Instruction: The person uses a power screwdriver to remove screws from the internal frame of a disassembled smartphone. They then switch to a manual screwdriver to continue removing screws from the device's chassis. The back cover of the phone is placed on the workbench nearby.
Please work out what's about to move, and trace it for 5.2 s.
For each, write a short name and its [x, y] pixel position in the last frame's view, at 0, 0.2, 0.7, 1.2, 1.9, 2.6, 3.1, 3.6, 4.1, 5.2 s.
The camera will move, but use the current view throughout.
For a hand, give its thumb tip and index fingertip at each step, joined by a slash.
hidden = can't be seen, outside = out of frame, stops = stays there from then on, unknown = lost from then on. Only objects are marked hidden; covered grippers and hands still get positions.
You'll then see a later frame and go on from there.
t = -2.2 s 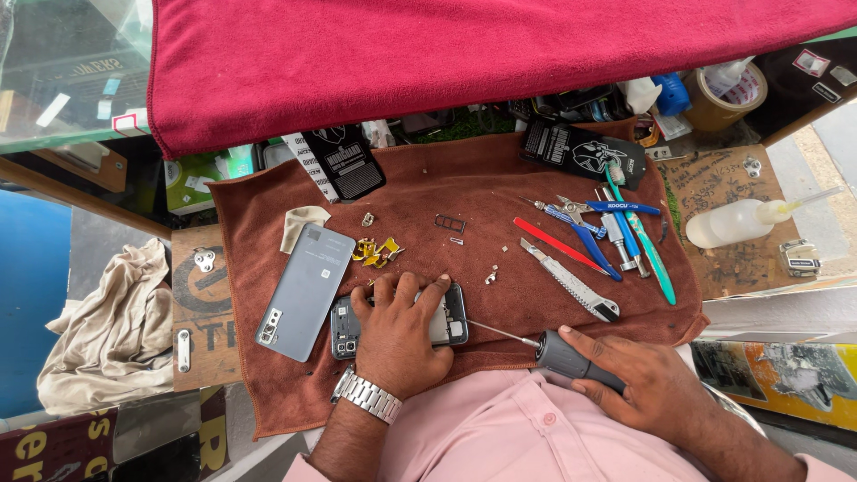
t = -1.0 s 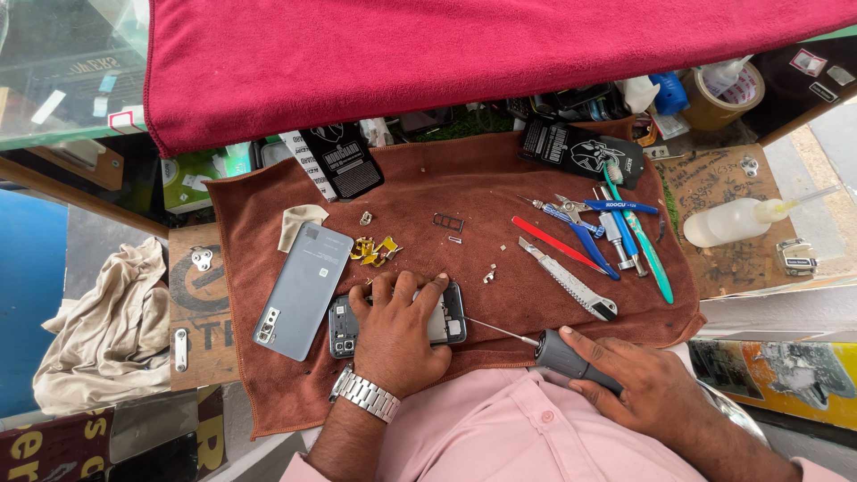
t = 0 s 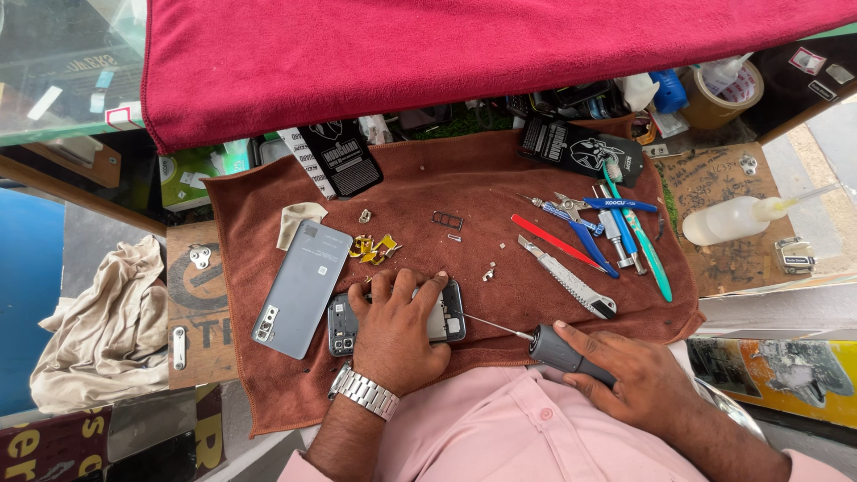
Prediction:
left hand: [436, 349]/[444, 272] [435, 348]/[443, 274] [436, 348]/[443, 276] [435, 350]/[442, 272] [437, 350]/[442, 274] [458, 342]/[453, 337] [454, 350]/[442, 348] [450, 351]/[437, 350] [438, 341]/[432, 342] [285, 402]/[268, 409]
right hand: [569, 381]/[558, 315] [567, 379]/[562, 316] [567, 381]/[560, 318] [570, 380]/[563, 316] [570, 379]/[561, 315] [564, 400]/[550, 322] [572, 403]/[547, 323] [572, 405]/[547, 327] [578, 399]/[553, 328] [573, 383]/[569, 317]

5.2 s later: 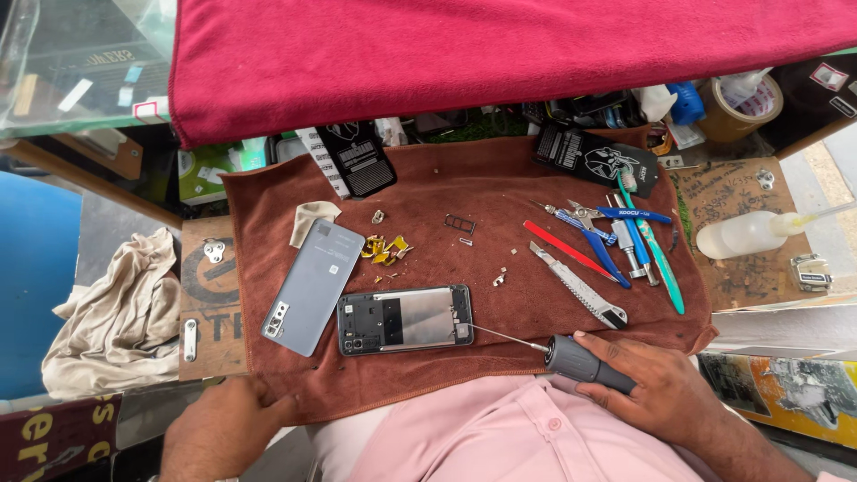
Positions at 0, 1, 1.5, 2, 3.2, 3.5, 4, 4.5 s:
gray power screwdriver: [581, 363] [577, 359] [577, 357] [577, 357] [566, 351] stops
opened smartphone chassis: [406, 320] [410, 334] [432, 345] stops
left hand: [290, 403]/[272, 409] [465, 356]/[425, 292] [475, 356]/[429, 312] stops
right hand: [579, 394]/[576, 327] [574, 390]/[577, 323] [576, 389]/[585, 330] [575, 391]/[584, 331] [563, 381]/[575, 319] stops

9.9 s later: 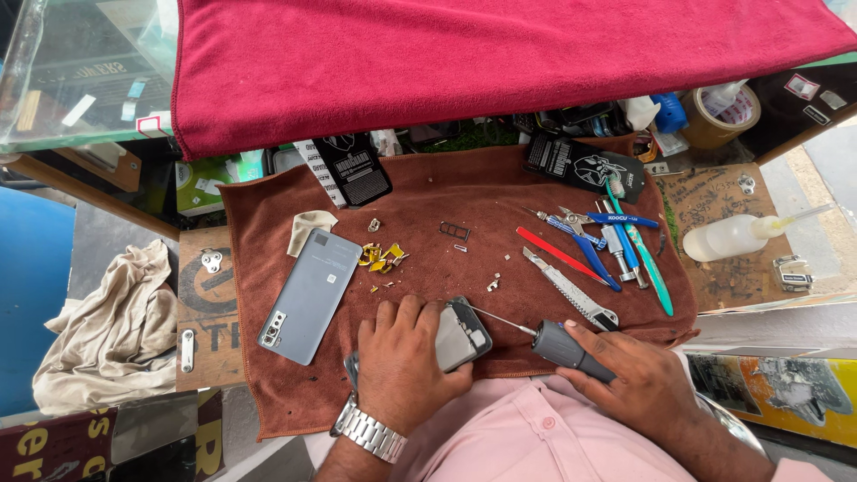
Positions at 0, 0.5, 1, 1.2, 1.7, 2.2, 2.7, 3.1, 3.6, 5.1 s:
gray power screwdriver: [566, 349] [579, 360] [579, 357] [579, 356] [579, 357] [582, 362] [583, 362] [582, 360] [580, 360] [582, 350]
opened smartphone chassis: [420, 348] [411, 329] stops
left hand: [460, 372]/[437, 304] [450, 371]/[445, 300] [450, 371]/[449, 302] [451, 371]/[448, 302] [452, 372]/[453, 299] [452, 372]/[449, 298] [451, 371]/[450, 298] [452, 372]/[450, 299] [452, 370]/[453, 298] [469, 350]/[460, 289]
right hand: [562, 379]/[573, 319] [579, 390]/[583, 335] [577, 386]/[584, 328] [579, 387]/[588, 331] [577, 387]/[583, 330] [581, 391]/[590, 335] [583, 393]/[593, 336] [581, 390]/[592, 336] [579, 388]/[589, 337] [573, 395]/[594, 323]

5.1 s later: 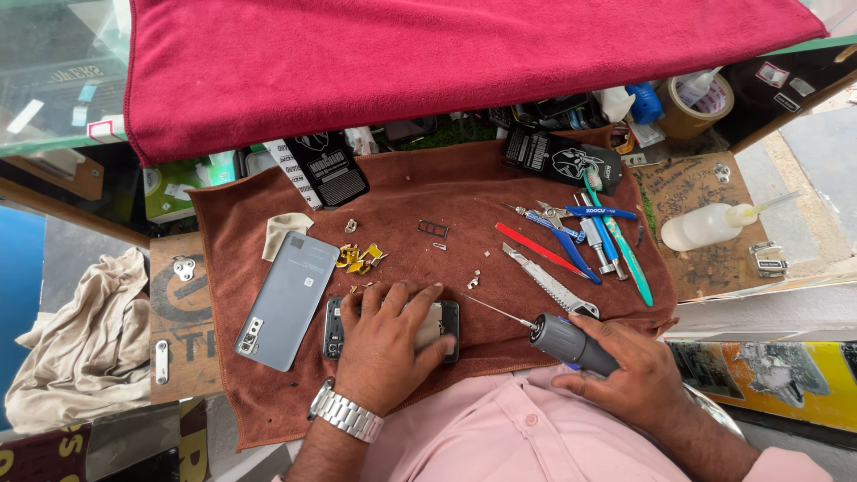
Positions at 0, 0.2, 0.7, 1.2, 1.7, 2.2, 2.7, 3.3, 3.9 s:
gray power screwdriver: [566, 343] [564, 351] [613, 411] [658, 457] [648, 407] [636, 353] [566, 273] [567, 255] [571, 272]
blue and silver manual screwdriver: [549, 224] [549, 224] [549, 224] [549, 224] [549, 224] [549, 224] [549, 224] [549, 224] [570, 229]
left hand: [451, 346]/[441, 286] [456, 332]/[459, 313] [481, 419]/[465, 408] [511, 475]/[490, 469] [456, 458]/[428, 455] [278, 455]/[261, 438] [439, 323]/[449, 317] [462, 316]/[458, 317] [467, 313]/[460, 294]
right hand: [557, 387]/[577, 315] [559, 397]/[570, 324] [632, 455]/[603, 373] [737, 457]/[652, 419] [757, 456]/[693, 393] [632, 394]/[637, 337] [559, 300]/[583, 254] [567, 277]/[589, 242] [591, 250]/[590, 230]

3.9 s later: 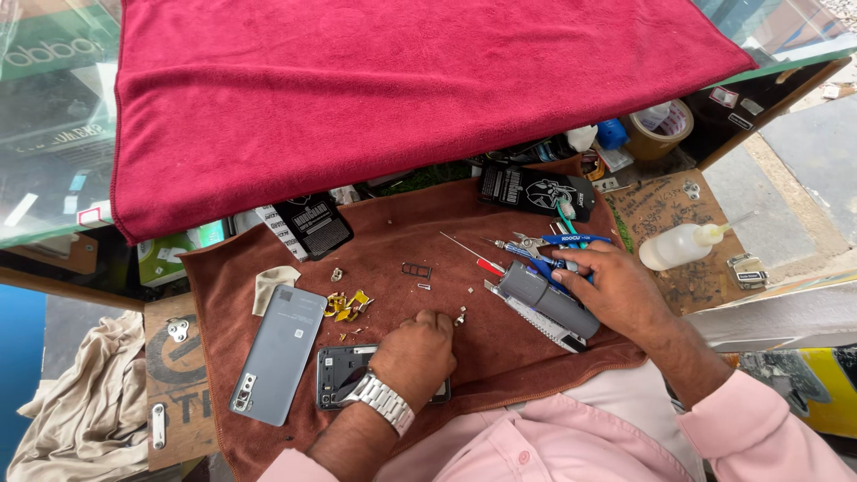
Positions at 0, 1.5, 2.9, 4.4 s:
blue and silver manual screwdriver: [536, 256] [506, 351] [527, 358] [486, 383]
left hand: [444, 349]/[435, 330] [451, 345]/[434, 335] [433, 365]/[428, 352] [410, 417]/[389, 339]
right hand: [555, 277]/[553, 257] [518, 335]/[517, 342] [502, 357]/[496, 351] [468, 383]/[463, 355]

